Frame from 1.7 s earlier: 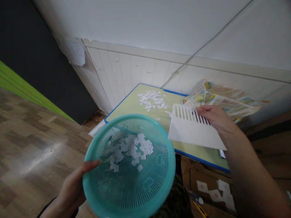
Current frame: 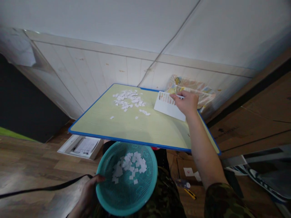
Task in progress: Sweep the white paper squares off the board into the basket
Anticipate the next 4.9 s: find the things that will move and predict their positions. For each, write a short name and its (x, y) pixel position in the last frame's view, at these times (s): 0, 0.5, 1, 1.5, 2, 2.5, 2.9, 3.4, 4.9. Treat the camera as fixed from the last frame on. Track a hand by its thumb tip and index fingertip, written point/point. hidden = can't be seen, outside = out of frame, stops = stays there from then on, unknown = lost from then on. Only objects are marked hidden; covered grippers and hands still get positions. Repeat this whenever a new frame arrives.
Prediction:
teal plastic basket: (127, 177) (129, 171) (130, 173) (125, 170) (124, 170) (124, 169) (123, 167) (120, 166) (125, 168)
white slotted plastic scraper: (170, 106) (159, 110) (152, 110) (155, 107) (148, 109) (143, 112) (138, 115) (134, 115) (149, 127)
left hand: (109, 178)/(112, 171) (112, 173)/(115, 167) (111, 171)/(115, 168) (104, 169)/(105, 168) (102, 168)/(102, 167) (102, 167)/(102, 167) (100, 166)/(103, 164) (98, 165)/(102, 164) (104, 166)/(107, 164)
right hand: (172, 95)/(176, 97) (162, 98)/(165, 101) (155, 103)/(158, 105) (161, 101)/(165, 103) (154, 106)/(158, 107) (148, 111)/(152, 112) (143, 115)/(148, 116) (140, 113)/(144, 112) (158, 128)/(161, 128)

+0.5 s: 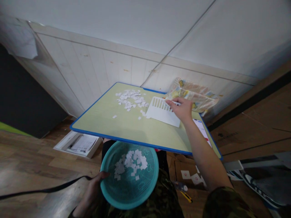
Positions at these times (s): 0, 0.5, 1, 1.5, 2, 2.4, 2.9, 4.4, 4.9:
teal plastic basket: (130, 173) (131, 174) (126, 171) (126, 171) (126, 170) (125, 168) (122, 167) (128, 169) (128, 169)
white slotted plastic scraper: (163, 111) (156, 111) (160, 109) (153, 111) (148, 113) (143, 115) (139, 116) (154, 128) (154, 134)
left hand: (113, 174)/(116, 168) (112, 171)/(116, 168) (105, 169)/(106, 168) (104, 168)/(104, 167) (103, 167)/(104, 167) (102, 166)/(104, 164) (99, 165)/(104, 165) (105, 166)/(109, 164) (107, 166)/(110, 165)
right hand: (168, 100)/(170, 104) (161, 105)/(163, 106) (166, 103)/(170, 105) (160, 108)/(164, 109) (153, 113)/(157, 114) (149, 116)/(153, 117) (146, 114)/(150, 113) (163, 130)/(166, 130) (161, 138)/(164, 138)

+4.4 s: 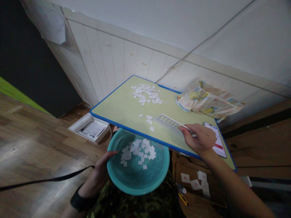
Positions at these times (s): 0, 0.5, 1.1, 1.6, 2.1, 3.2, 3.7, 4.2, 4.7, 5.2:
white slotted plastic scraper: (171, 125) (171, 131) (172, 143) (169, 141) (165, 143) (160, 127) (163, 134) (163, 143) (164, 140) (159, 124)
right hand: (180, 128)/(185, 129) (177, 136)/(182, 137) (181, 148)/(186, 150) (181, 147)/(185, 148) (176, 147)/(181, 148) (169, 131)/(174, 132) (173, 140)/(177, 140) (174, 149)/(178, 149) (175, 144)/(180, 144) (166, 125)/(171, 126)

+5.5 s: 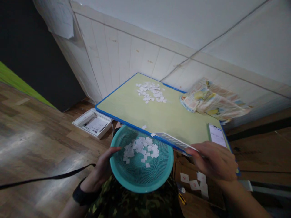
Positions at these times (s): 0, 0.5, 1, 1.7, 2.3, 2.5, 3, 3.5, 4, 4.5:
white slotted plastic scraper: (175, 142) (180, 146) (166, 150) (167, 137) (166, 125) (167, 127) (166, 125) (167, 123) (168, 125) (171, 121)
right hand: (187, 147)/(192, 148) (188, 128)/(185, 128) (146, 129)/(142, 123) (153, 114)/(154, 114) (157, 107)/(158, 109) (157, 107)/(158, 108) (156, 107)/(159, 108) (155, 106)/(157, 107) (157, 106)/(159, 107) (163, 97)/(167, 108)

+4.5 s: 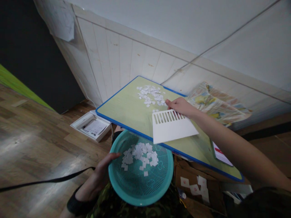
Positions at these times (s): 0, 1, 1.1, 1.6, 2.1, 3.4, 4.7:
white slotted plastic scraper: (173, 126) (171, 125) (173, 134) (173, 134) (164, 120) (169, 114) (172, 126)
right hand: (165, 102)/(169, 112) (179, 133)/(178, 129) (179, 141)/(177, 138) (182, 142)/(181, 138) (172, 129)/(172, 125) (160, 95)/(161, 98) (158, 109)/(159, 109)

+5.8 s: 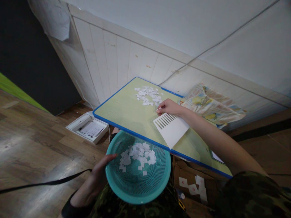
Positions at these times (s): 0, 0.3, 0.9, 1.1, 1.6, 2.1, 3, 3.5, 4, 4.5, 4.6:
white slotted plastic scraper: (171, 128) (172, 128) (174, 131) (174, 132) (172, 132) (167, 118) (163, 94) (166, 97) (169, 97) (171, 99) (172, 104)
right hand: (157, 113)/(159, 114) (159, 112)/(160, 114) (159, 114)/(160, 115) (158, 115)/(161, 115) (156, 113)/(159, 114) (166, 94)/(168, 104) (165, 88)/(171, 89) (169, 90)/(175, 91) (173, 91)/(178, 92) (176, 83)/(178, 87) (169, 86)/(168, 87)

